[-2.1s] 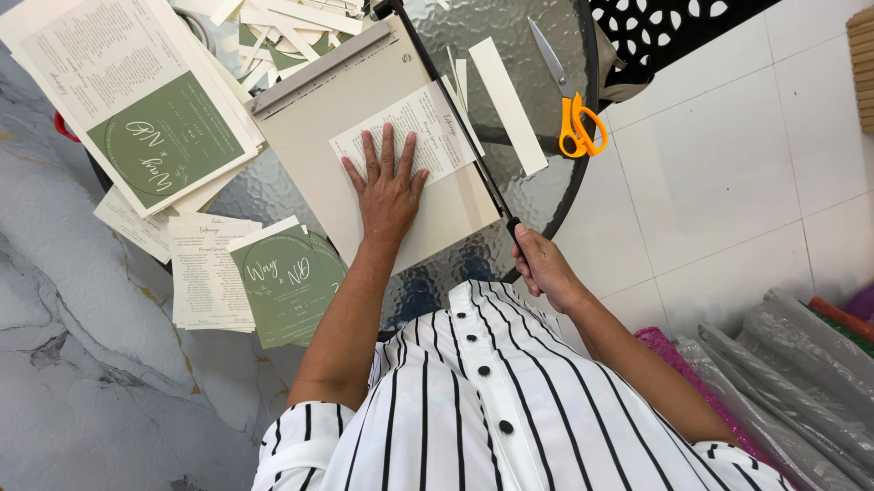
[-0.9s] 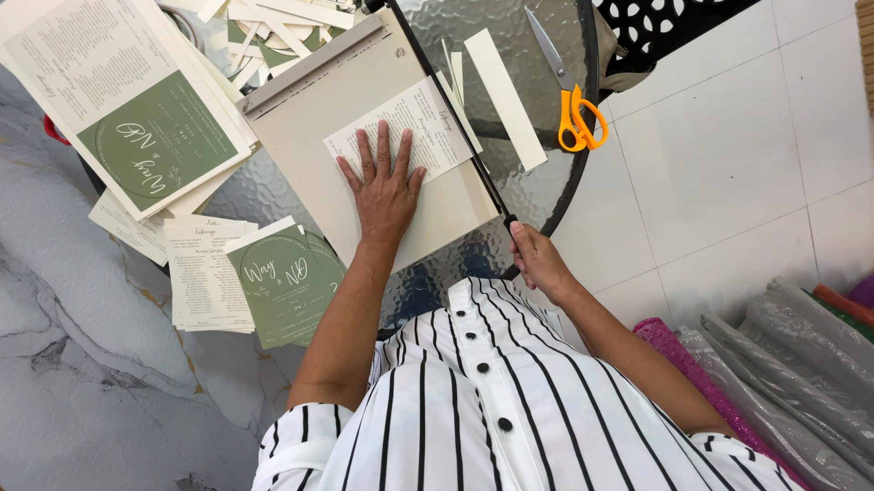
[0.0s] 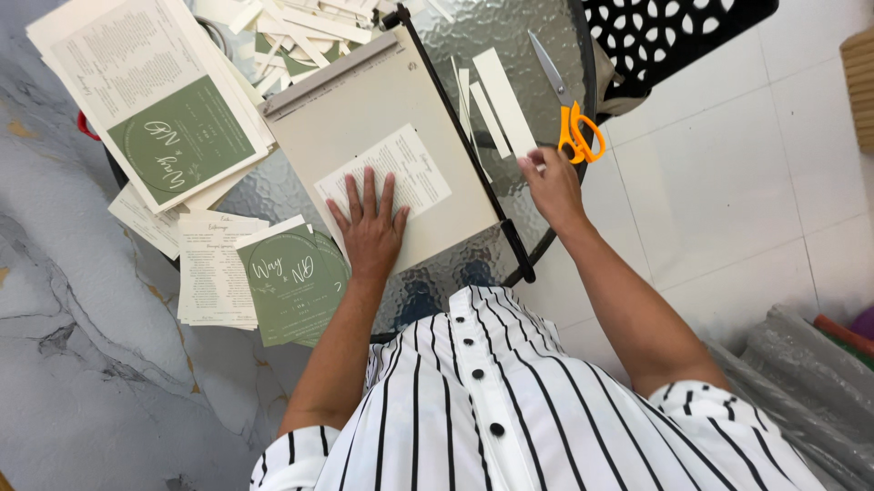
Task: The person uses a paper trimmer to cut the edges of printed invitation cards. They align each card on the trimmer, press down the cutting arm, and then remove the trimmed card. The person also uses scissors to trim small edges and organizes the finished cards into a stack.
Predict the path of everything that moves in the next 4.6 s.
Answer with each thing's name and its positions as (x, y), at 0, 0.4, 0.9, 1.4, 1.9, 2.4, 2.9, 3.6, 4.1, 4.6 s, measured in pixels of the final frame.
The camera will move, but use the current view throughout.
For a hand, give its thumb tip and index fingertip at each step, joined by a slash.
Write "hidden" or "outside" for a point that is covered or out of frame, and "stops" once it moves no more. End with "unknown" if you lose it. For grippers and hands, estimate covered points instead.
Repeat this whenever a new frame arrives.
bunch of white paper strips: (498, 109) (494, 104) (499, 102) (508, 114) (496, 117) (490, 125) (493, 121) (502, 121) (509, 79) outside
right hand: (520, 157)/(530, 157) (470, 124)/(513, 104) (506, 123)/(519, 101) (504, 141)/(528, 119) (501, 145)/(515, 128) (502, 147)/(505, 140) (503, 149)/(511, 127) (505, 151)/(517, 130) (499, 95)/(516, 72) (409, 67)/(419, 36)

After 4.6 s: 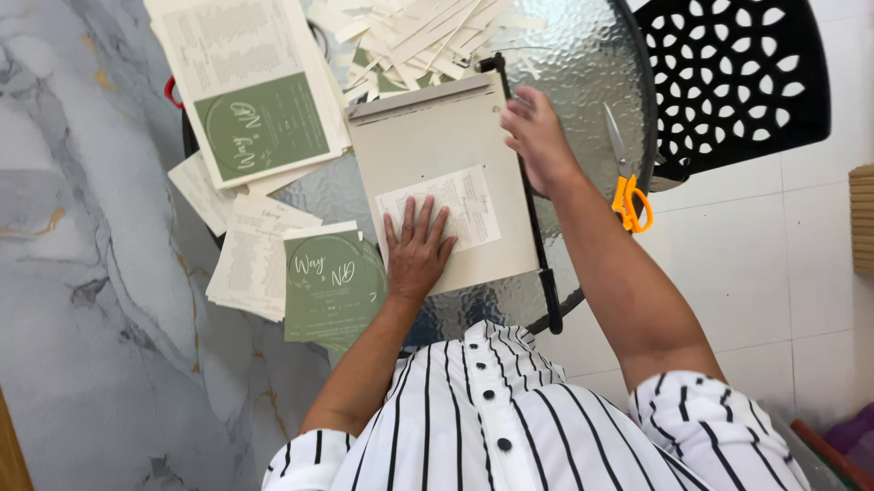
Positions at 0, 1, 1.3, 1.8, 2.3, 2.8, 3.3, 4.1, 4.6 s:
white printed card: (438, 215) (420, 220) (299, 218) (234, 250) (261, 248) (233, 259) hidden hidden hidden
stack of white printed cards: (257, 258) (257, 258) (257, 258) (257, 258) (267, 253) (241, 262) (341, 218) (443, 221) (442, 225)
left hand: (456, 236)/(446, 207) (391, 228)/(368, 185) (259, 241)/(222, 214) (223, 296)/(191, 293) (259, 292)/(215, 298) (224, 295)/(199, 291) (299, 265)/(277, 254) (404, 236)/(393, 213) (397, 220)/(388, 199)
right hand: (501, 114)/(513, 88) (556, 274)/(558, 273) (555, 272)/(556, 273) (555, 272)/(555, 275) (553, 276)/(554, 278) (553, 273)/(554, 275) (471, 251)/(491, 198) (490, 240)/(506, 200) (512, 216)/(502, 201)

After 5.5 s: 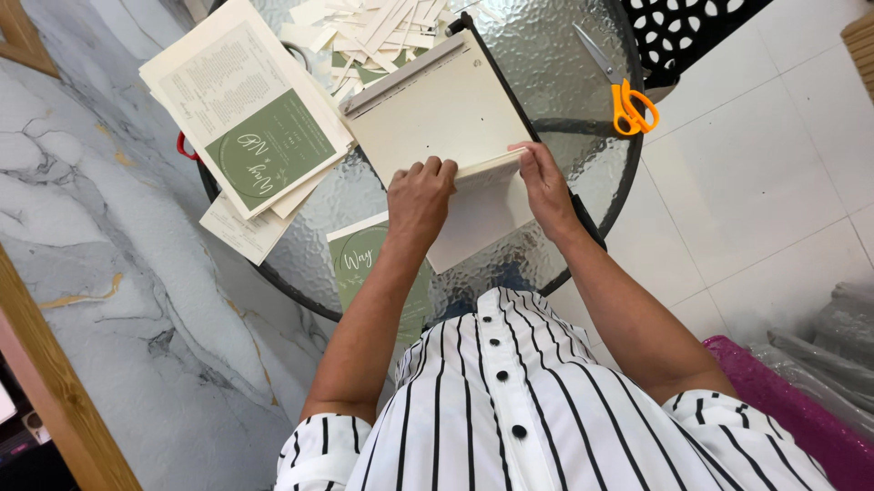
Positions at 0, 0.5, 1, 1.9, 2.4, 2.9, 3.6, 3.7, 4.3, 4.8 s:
stack of white printed cards: (475, 177) (485, 168) (472, 182) (473, 185) (466, 181) (467, 191) (305, 227) (274, 258) (282, 276) (284, 269)
left hand: (452, 189)/(450, 173) (456, 192)/(441, 180) (452, 202)/(434, 185) (438, 165)/(445, 176) (462, 187)/(444, 155) (465, 200)/(457, 190) (313, 228)/(291, 214) (270, 255)/(249, 247) (272, 273)/(258, 269) (276, 265)/(245, 259)
right hand: (527, 152)/(513, 148) (509, 182)/(510, 154) (504, 185)/(504, 156) (526, 150)/(513, 148) (523, 156)/(494, 168) (535, 159)/(505, 175) (545, 171)/(497, 183) (550, 180)/(507, 194) (546, 208)/(513, 224) (531, 220)/(505, 235)

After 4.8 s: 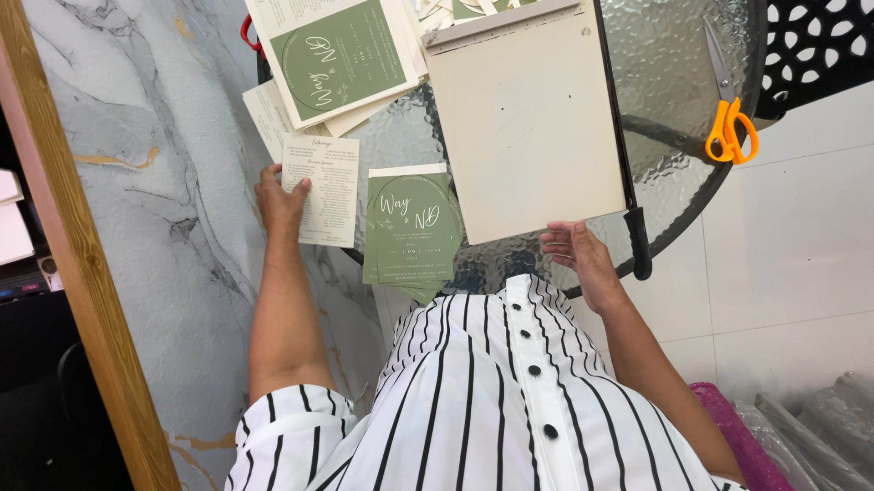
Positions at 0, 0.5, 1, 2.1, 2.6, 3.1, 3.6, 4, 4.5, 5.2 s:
green invitation card: (407, 224) (407, 224) (402, 224) (384, 211) stops
green and white invitation sheet: (325, 27) (325, 27) (325, 27) (325, 27) (325, 27) (325, 27) outside outside outside (524, 100)
left hand: (308, 183)/(280, 167) (386, 207)/(348, 182) (398, 231)/(356, 184) (365, 228)/(319, 206) (363, 113)/(365, 99) (397, 81)/(412, 74) (394, 74)/(408, 65) (410, 78)/(408, 62) (374, 51)/(372, 57) (475, 208)/(463, 202)
right hand: (584, 219)/(549, 224) (567, 225)/(542, 229) (554, 230)/(535, 234) (545, 240)/(531, 242) (543, 247)/(533, 246) (549, 249)/(542, 247) (545, 245)/(540, 243) (544, 247)/(541, 244) (550, 244)/(544, 241) (604, 216)/(594, 211)

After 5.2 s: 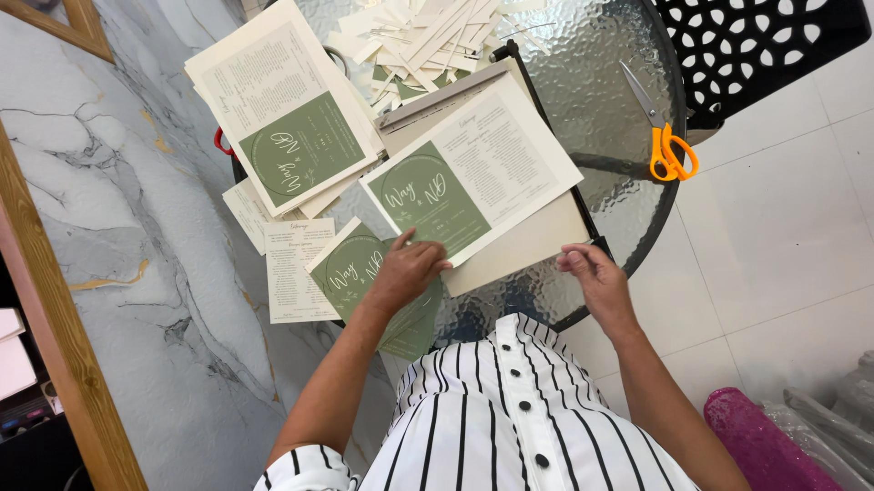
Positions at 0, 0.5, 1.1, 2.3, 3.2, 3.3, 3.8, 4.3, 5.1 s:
black trimmer cutting arm: (563, 166) (571, 173) (596, 172) (604, 173) (598, 177) (598, 177) (595, 177) (595, 177) (580, 174)
green and white invitation sheet: (470, 170) (469, 177) (478, 193) hidden (497, 174) stops
left hand: (453, 264)/(441, 259) (513, 216)/(502, 178) (515, 216)/(503, 183) unknown
right hand: (571, 253)/(562, 250) (603, 242)/(615, 245) (648, 237)/(628, 258) (651, 236)/(633, 255) (641, 244)/(625, 261) (642, 244)/(624, 261) (639, 237)/(622, 262) (638, 236)/(624, 264) (621, 245)/(612, 270)

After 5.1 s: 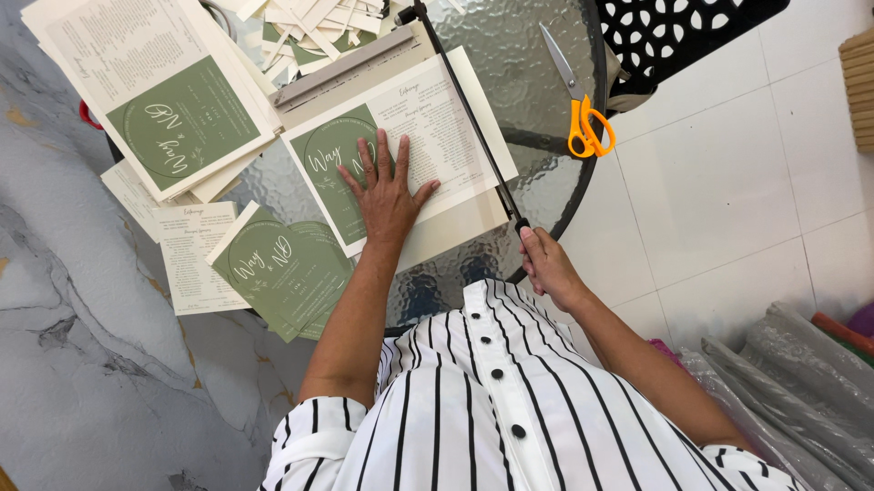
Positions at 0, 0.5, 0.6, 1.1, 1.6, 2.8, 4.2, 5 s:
black trimmer cutting arm: (488, 153) (486, 153) (487, 153) (485, 154) (478, 147) (510, 155) stops
left hand: (440, 181)/(406, 137) (439, 180)/(406, 137) (440, 182)/(406, 137) (440, 181)/(406, 137) (438, 183)/(406, 138) (412, 184)/(383, 143) (420, 176)/(391, 134) (426, 209)/(393, 163)
right hand: (527, 227)/(521, 252) (525, 228)/(519, 251) (524, 229)/(518, 251) (524, 230)/(518, 252) (517, 229)/(512, 250) (560, 210)/(530, 235) (556, 215)/(527, 235) (551, 222)/(532, 242)

